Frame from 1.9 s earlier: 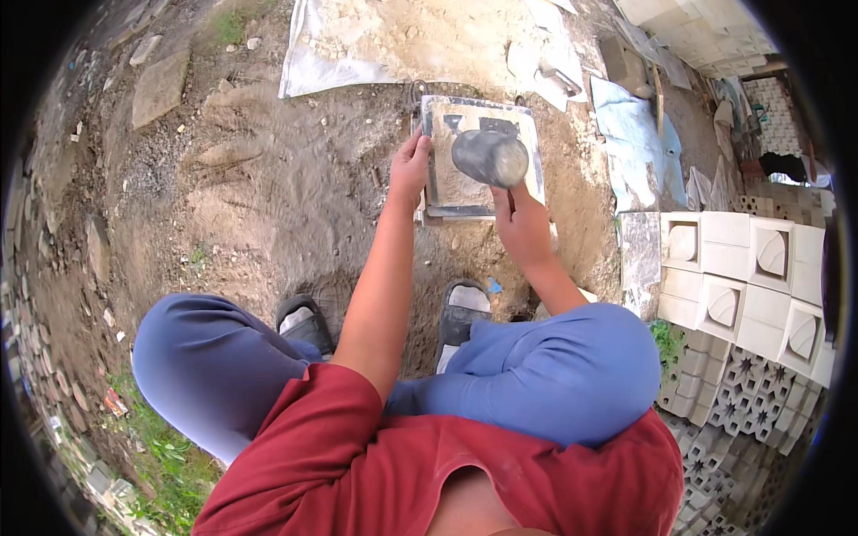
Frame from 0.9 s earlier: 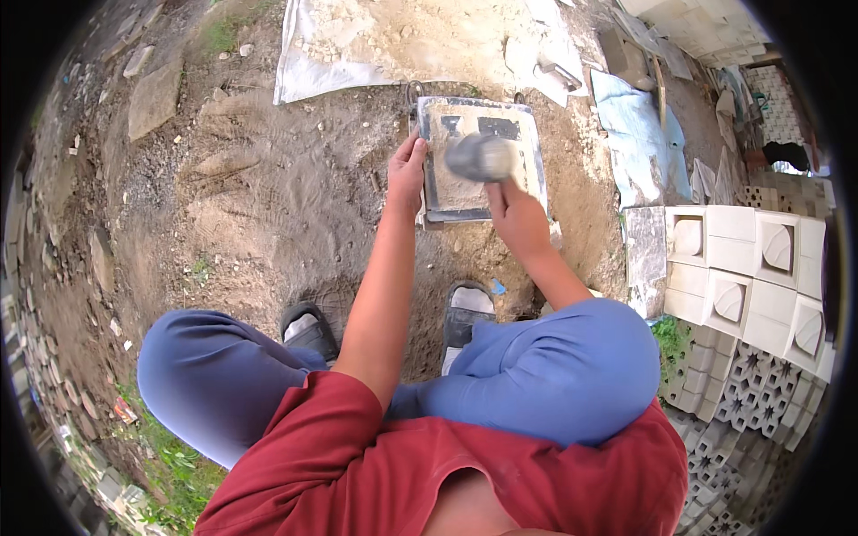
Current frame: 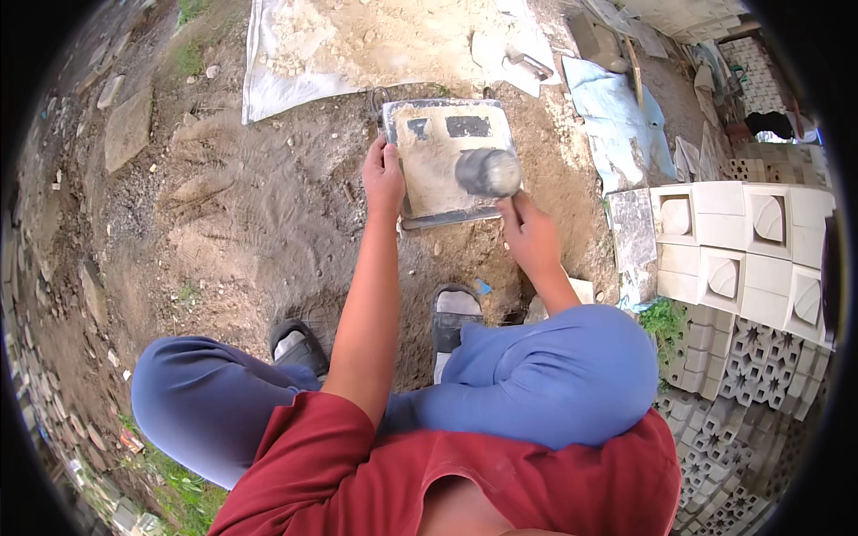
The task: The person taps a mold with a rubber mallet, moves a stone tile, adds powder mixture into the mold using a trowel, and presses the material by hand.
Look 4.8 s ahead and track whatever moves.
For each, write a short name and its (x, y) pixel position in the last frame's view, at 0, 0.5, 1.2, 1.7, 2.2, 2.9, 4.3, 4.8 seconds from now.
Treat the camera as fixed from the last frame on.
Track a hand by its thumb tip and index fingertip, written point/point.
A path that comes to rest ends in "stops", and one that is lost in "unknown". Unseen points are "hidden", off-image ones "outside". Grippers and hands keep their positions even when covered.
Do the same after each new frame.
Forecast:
rubber mallet with wooden handle: (493, 180) (491, 209) (537, 182) (537, 150) (518, 131) (495, 115) (440, 92) (483, 80)
left hand: (390, 143)/(391, 132) (414, 141)/(375, 127) (417, 142)/(379, 125) (416, 145)/(378, 130) (413, 143)/(375, 127) (409, 142)/(378, 125) (399, 140)/(386, 127) (396, 140)/(383, 128)
right hand: (502, 202)/(510, 193) (498, 231)/(502, 217) (526, 199)/(529, 199) (527, 166)/(527, 169) (515, 146)/(517, 157) (501, 132)/(507, 142) (451, 109)/(456, 103) (489, 95)/(498, 101)

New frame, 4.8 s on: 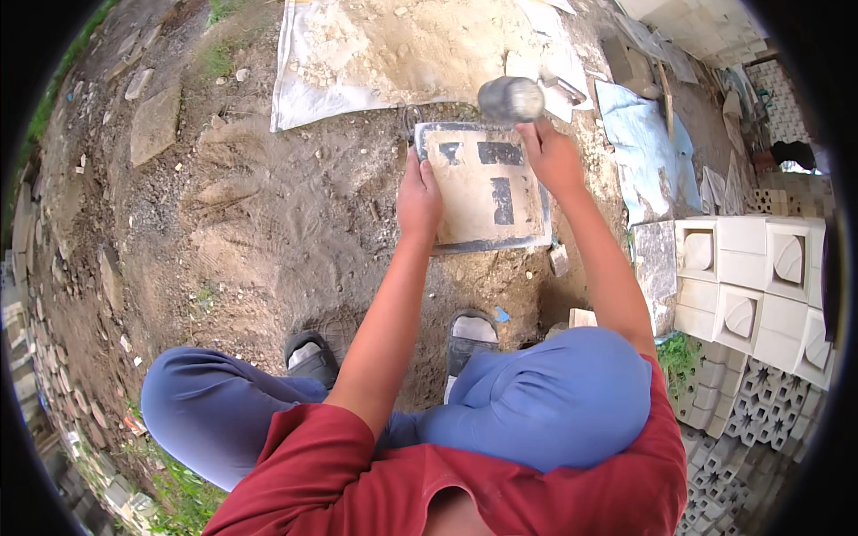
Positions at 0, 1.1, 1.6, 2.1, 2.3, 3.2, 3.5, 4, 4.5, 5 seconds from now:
rubber mallet with wooden handle: (515, 106) (539, 139) (585, 188) stops
square reddish-brown tile: (583, 319) (583, 319) (583, 319) (596, 367) (595, 363) (572, 395) (578, 400) (610, 421) (602, 426) (586, 393)
rough flat grey stone: hidden hidden (539, 360) (539, 360) (539, 360) (539, 360) (539, 360) (561, 358) (553, 367) (517, 362)
left hand: (424, 163)/(412, 149) (432, 165)/(407, 142) (534, 192)/(526, 166) (579, 322)/(564, 307) (572, 314)/(563, 297) (563, 336)/(556, 320) (570, 332)/(556, 307) (565, 335)/(543, 326) (539, 363)/(518, 342) (574, 318)/(566, 313)
right hand: (520, 124)/(529, 129) (541, 157)/(544, 170) (616, 222)/(623, 211) (583, 376)/(589, 396) (587, 372)/(576, 390) (564, 410)/(559, 424) (575, 419)/(570, 420) (600, 448)/(601, 442) (597, 455)/(599, 449) (593, 416)/(591, 404)

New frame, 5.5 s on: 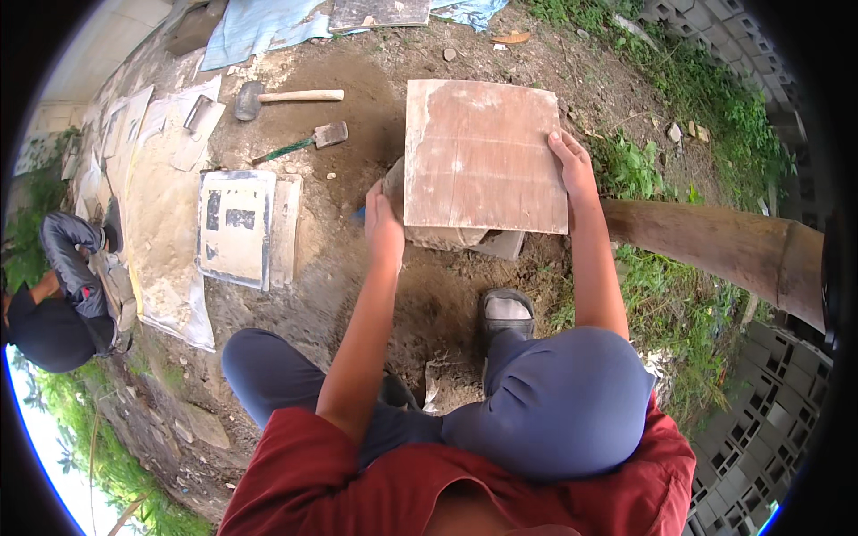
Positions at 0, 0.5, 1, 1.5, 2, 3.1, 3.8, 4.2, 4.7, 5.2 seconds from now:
square reddish-brown tile: (484, 155) (455, 200) (444, 207) (447, 209) (407, 197) stops
flat metal trowel: (197, 123) (197, 123) (197, 123) (197, 123) (197, 123) (197, 123) (197, 123) (197, 123) (197, 123) (195, 142)
left hand: (382, 191)/(382, 182) (390, 175)/(374, 164) (391, 209)/(367, 198) (393, 218)/(366, 212) (337, 242)/(341, 245) (220, 235)/(213, 240) (241, 194)/(214, 194) (236, 200)/(213, 196) (199, 239)/(191, 224) (224, 225)/(204, 222)
right hand: (551, 132)/(540, 125) (505, 169)/(517, 154) (430, 196)/(427, 149) (428, 210)/(422, 159) (422, 207)/(427, 163) (263, 160)/(271, 155) (210, 166)/(206, 169) (217, 155)/(222, 156) (239, 157)/(245, 155) (206, 131)/(201, 118)

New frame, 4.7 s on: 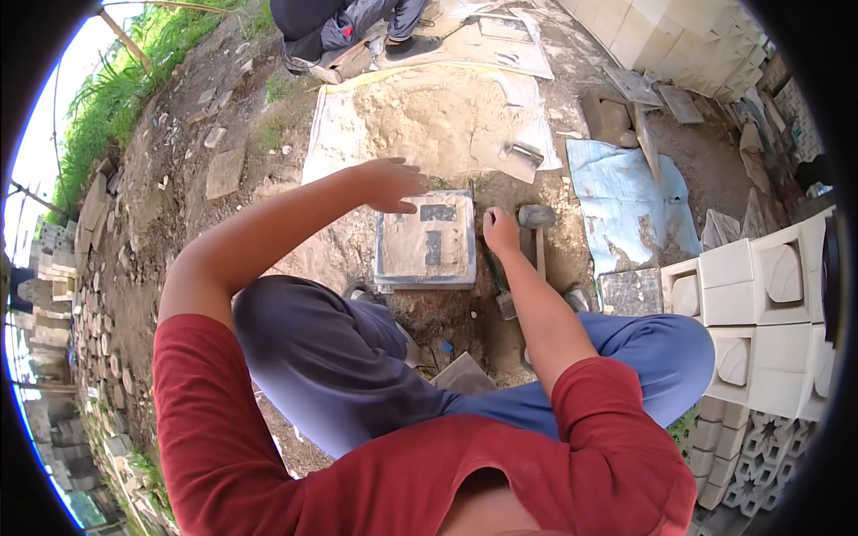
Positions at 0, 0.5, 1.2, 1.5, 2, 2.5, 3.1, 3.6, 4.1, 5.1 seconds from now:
flat metal trowel: (511, 157) (500, 156) (511, 177) (495, 181) (483, 172) (446, 156) (443, 151) (441, 150) (419, 147) (444, 128)
left hand: (416, 212)/(427, 192) (427, 218)/(428, 191) (428, 219)/(429, 193) (425, 216)/(423, 191) (421, 211)/(415, 192) (418, 206)/(410, 190) (418, 208)/(409, 194) (419, 211)/(411, 197) (419, 208)/(410, 196) (416, 204)/(409, 190)
right hand: (487, 215)/(489, 217) (510, 163)/(522, 154) (514, 169)/(525, 167) (498, 174)/(508, 172) (485, 167)/(495, 165) (445, 149)/(454, 147) (441, 142)/(451, 142) (439, 137)/(449, 139) (413, 133)/(422, 133) (443, 119)/(459, 128)

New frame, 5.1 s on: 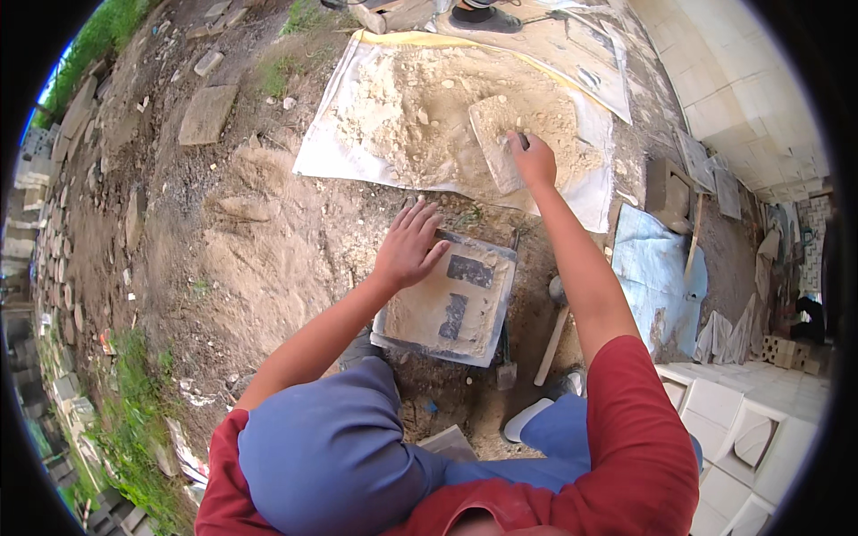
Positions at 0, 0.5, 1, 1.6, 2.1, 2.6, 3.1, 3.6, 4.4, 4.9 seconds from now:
flat metal trowel: (503, 142) (549, 203) (509, 324) (483, 309) (489, 295) (545, 293) (547, 296) (550, 281) (548, 231) (517, 186)
left hand: (445, 243)/(439, 216) (335, 263)/(344, 211) (433, 270)/(430, 242) (413, 289)/(417, 259) (414, 297)/(414, 264) (416, 289)/(413, 269) (411, 288)/(418, 269) (437, 276)/(444, 263) (440, 292)/(464, 283) (474, 293)/(490, 266)
right hand: (508, 134)/(519, 149) (558, 200)/(575, 203) (503, 323)/(523, 311) (462, 313)/(483, 286) (471, 302)/(494, 271) (533, 295)/(555, 273) (538, 299)/(555, 278) (539, 281)/(557, 262) (547, 219)/(563, 220) (521, 170)/(535, 180)

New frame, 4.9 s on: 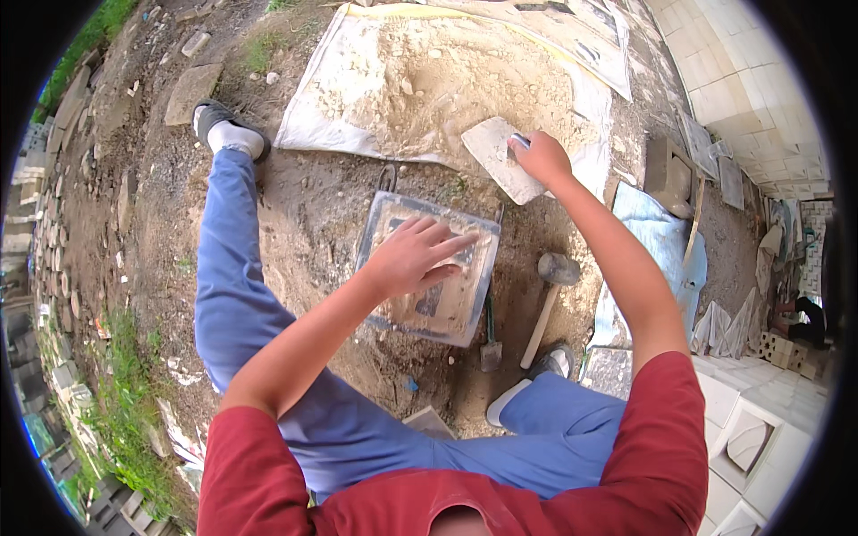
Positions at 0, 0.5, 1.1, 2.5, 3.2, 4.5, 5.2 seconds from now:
flat metal trowel: (508, 158) (509, 93) (448, 99) (490, 294) (529, 173) (506, 140) (506, 140)
left hand: (455, 269)/(473, 240) (421, 215)/(418, 183) (419, 214)/(418, 191) (414, 256)/(409, 219) (430, 266)/(418, 226) (401, 277)/(394, 245) (394, 237)/(396, 232)
right hand: (513, 141)/(528, 152) (510, 88)/(522, 93) (448, 87)/(461, 94) (490, 283)/(509, 272) (531, 157)/(540, 169) (430, 235)/(425, 231) (440, 245)/(448, 241)

